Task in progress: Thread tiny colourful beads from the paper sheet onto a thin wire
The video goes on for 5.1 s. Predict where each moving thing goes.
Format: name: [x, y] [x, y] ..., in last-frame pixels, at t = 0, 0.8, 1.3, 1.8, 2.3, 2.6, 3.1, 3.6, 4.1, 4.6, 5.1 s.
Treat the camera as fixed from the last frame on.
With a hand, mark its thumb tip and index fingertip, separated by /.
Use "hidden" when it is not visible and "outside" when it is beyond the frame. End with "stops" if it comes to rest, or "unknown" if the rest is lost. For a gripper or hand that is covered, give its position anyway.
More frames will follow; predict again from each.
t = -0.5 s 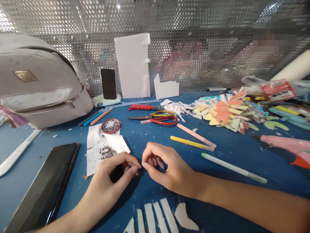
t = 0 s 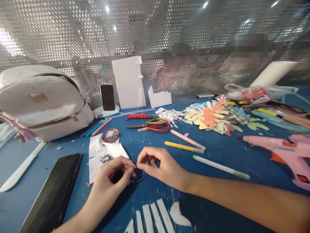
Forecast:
thin beaded wire: [137, 174] [139, 176] [140, 175] [139, 176] [141, 180] [141, 182] [141, 182] [140, 181] [139, 177] stops
left hand: [132, 167]/[134, 170] [134, 172]/[136, 174] [133, 170]/[136, 165] [133, 169]/[131, 159] [135, 173]/[128, 154] [136, 174]/[129, 154] [135, 172]/[129, 156] [137, 174]/[133, 167] [136, 171]/[133, 164] [133, 170]/[130, 160] [133, 172]/[133, 158]
right hand: [139, 164]/[140, 167] [140, 171]/[141, 173] [142, 165]/[142, 167] [140, 167]/[140, 169] [137, 173]/[138, 173] [137, 172]/[138, 174] [138, 173]/[140, 175] [140, 170]/[141, 173] [140, 167]/[141, 170] [140, 171]/[141, 172] [141, 172]/[143, 172]

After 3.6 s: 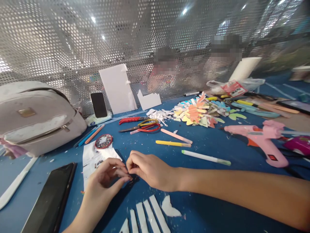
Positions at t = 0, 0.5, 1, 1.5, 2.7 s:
left hand: [128, 174]/[123, 167] [126, 171]/[124, 164] [124, 170]/[120, 161] [124, 172]/[124, 159] [125, 171]/[123, 168]

